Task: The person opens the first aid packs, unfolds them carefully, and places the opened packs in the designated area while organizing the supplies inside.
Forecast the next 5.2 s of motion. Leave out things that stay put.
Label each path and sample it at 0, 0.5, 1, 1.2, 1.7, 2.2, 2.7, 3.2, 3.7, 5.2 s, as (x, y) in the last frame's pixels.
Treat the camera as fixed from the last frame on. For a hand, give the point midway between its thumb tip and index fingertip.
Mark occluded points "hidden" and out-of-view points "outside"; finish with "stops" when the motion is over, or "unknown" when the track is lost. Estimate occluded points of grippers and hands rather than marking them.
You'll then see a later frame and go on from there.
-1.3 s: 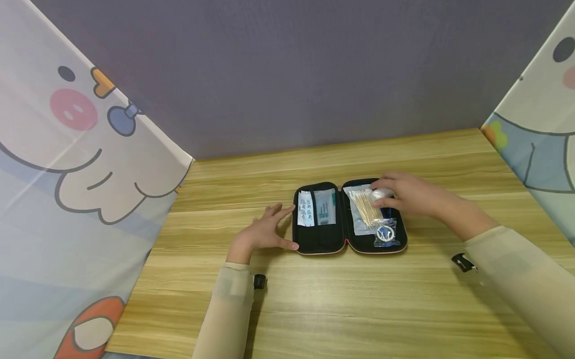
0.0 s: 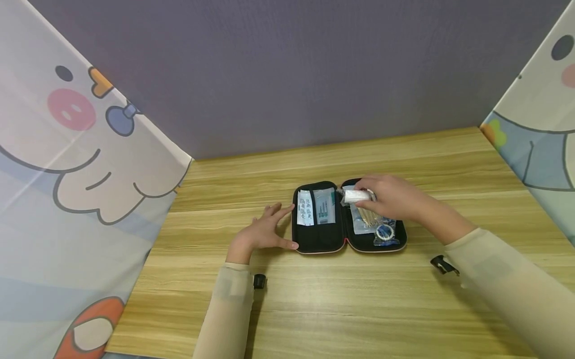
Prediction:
white gauze roll: (357, 196) (344, 205) (321, 218) (314, 227) (297, 229) (298, 229) (303, 233) (303, 234) hidden (315, 235)
right hand: (358, 201) (344, 211) (318, 225) (312, 231) (297, 236) (302, 235) (305, 235) (308, 242) (305, 237) (318, 246)

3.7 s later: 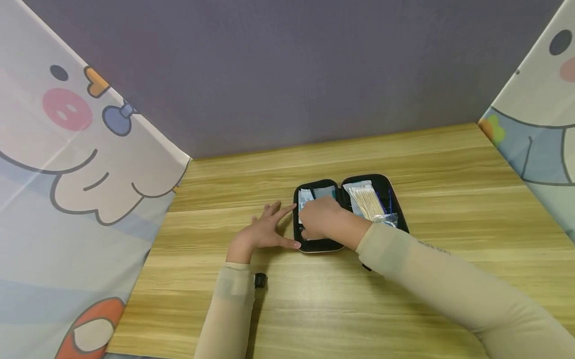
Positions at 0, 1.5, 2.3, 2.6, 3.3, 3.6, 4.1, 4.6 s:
black zippered first aid case: (349, 214) (349, 214) (349, 214) (349, 214) (352, 216) (354, 220) (359, 225) (360, 224)
white gauze roll: hidden (320, 233) (326, 234) (342, 241) stops
packet of cotton swabs: (366, 200) (366, 200) (366, 200) (366, 200) (366, 200) (366, 200) (366, 200) (393, 224)
right hand: (307, 235) (320, 244) (324, 246) (328, 220) (388, 209) (392, 211) (384, 209) (387, 212)

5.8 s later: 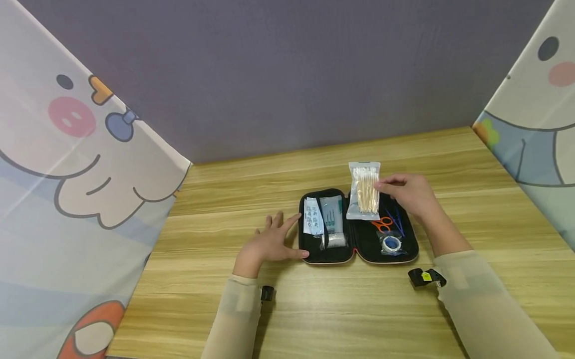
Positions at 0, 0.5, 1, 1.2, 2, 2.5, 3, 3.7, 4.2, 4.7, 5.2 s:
packet of cotton swabs: (364, 190) (357, 193) (339, 190) (331, 193) (304, 210) (306, 216) (307, 216) (313, 217) (314, 222) stops
right hand: (379, 185) (371, 187) (353, 187) (342, 189) (309, 193) (312, 210) (308, 213) (314, 210) (317, 212) (318, 210) (317, 215)

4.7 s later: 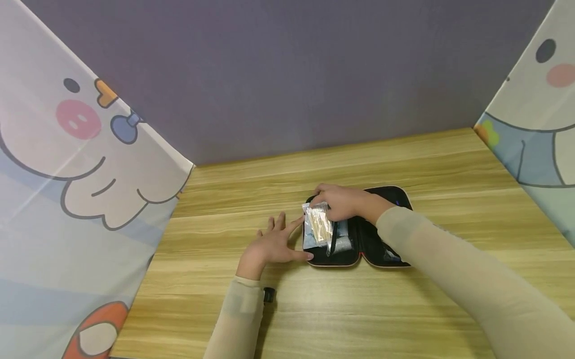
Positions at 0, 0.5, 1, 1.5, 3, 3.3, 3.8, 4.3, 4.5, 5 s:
packet of cotton swabs: (318, 224) (320, 223) (314, 221) (313, 222) (319, 221) (321, 220) (337, 227) (342, 229) (344, 230) (342, 221)
right hand: (320, 211) (319, 215) (317, 215) (319, 212) (315, 222) (313, 221) (321, 216) stops

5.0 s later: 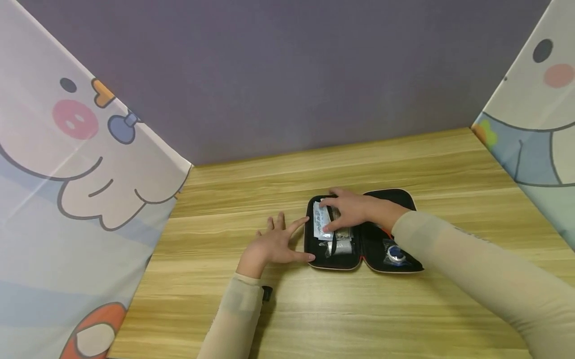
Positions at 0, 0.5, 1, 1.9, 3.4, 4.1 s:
right hand: (322, 219) (324, 218) (371, 220) (394, 240) (398, 226) (399, 228)

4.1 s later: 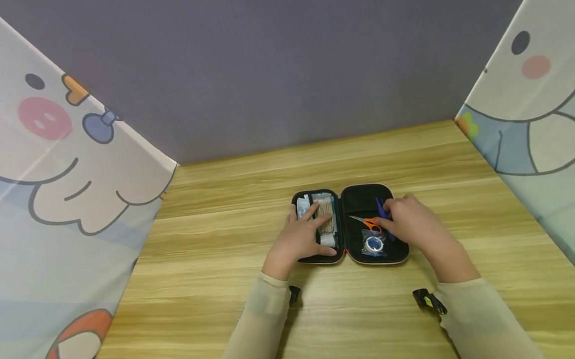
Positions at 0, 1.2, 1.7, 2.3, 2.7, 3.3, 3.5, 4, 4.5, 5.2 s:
blue plastic tweezers: (383, 212) (365, 218) (364, 216) (363, 211) (361, 206) (359, 202) stops
tape roll in clear wrapper: (374, 244) (374, 244) (374, 244) (374, 244) (374, 244) (374, 244) (374, 244) (376, 247) (369, 226) (361, 220)
right hand: (386, 222) (378, 221) (376, 219) (373, 215) (371, 210) (373, 219) (372, 237) (374, 247) (372, 226) (366, 218)

